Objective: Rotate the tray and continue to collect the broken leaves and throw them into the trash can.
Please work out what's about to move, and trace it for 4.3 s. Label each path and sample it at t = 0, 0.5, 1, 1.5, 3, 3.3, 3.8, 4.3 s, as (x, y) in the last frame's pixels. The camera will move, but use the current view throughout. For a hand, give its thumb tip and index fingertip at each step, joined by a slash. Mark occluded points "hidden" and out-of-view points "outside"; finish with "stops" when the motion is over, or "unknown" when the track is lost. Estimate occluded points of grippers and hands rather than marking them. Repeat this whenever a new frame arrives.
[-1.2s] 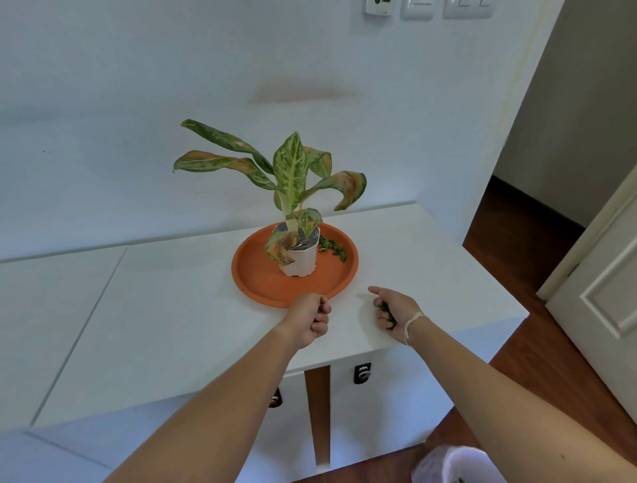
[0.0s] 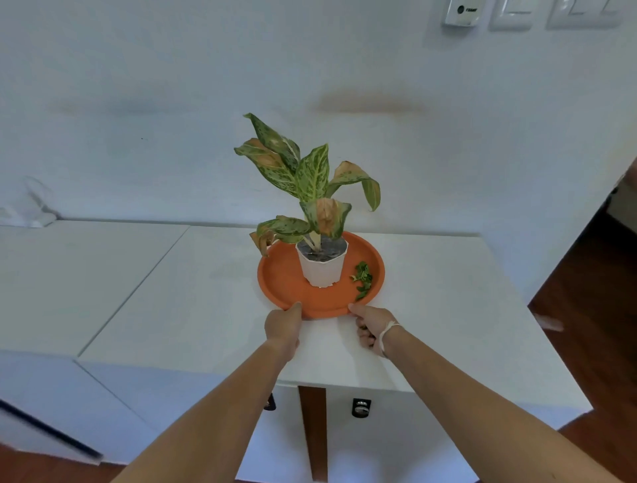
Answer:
bunch of broken green leaves: (362, 280) (361, 281) (358, 277) (354, 288) (400, 309) (400, 310) (400, 319) (400, 328)
left hand: (296, 305)/(296, 319) (291, 305)/(288, 315) (282, 291)/(269, 314) (284, 284)/(275, 304) (344, 287)/(353, 278) (343, 285)/(344, 292) (344, 281)/(344, 296) (331, 304)/(327, 303)
right hand: (348, 309)/(357, 317) (358, 282)/(368, 286) (346, 301)/(357, 268) (364, 290)/(365, 288) (389, 297)/(397, 305) (390, 298)/(398, 306) (392, 303)/(396, 311) (401, 323)/(388, 314)

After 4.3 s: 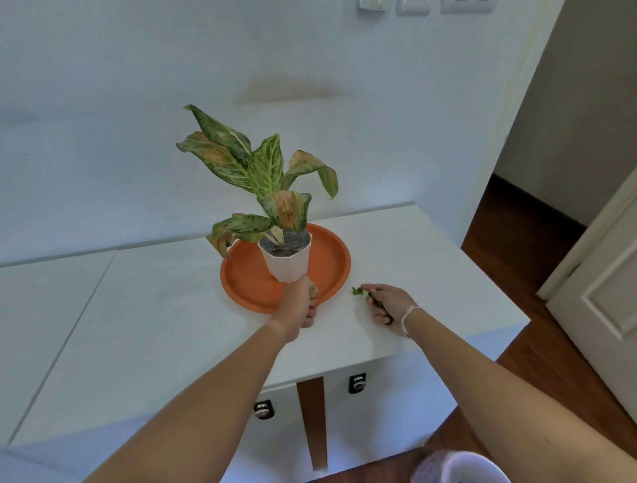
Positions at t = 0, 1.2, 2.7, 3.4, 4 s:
bunch of broken green leaves: (374, 300) (406, 322) outside outside outside
small clump of leaf scraps: hidden (356, 310) (520, 467) (502, 480) (502, 480)
left hand: (310, 294)/(307, 294) (351, 316)/(352, 316) (516, 454)/(531, 462) (505, 462)/(497, 473) (504, 462)/(498, 475)
right hand: (374, 295)/(361, 289) (399, 314)/(395, 313) outside outside outside

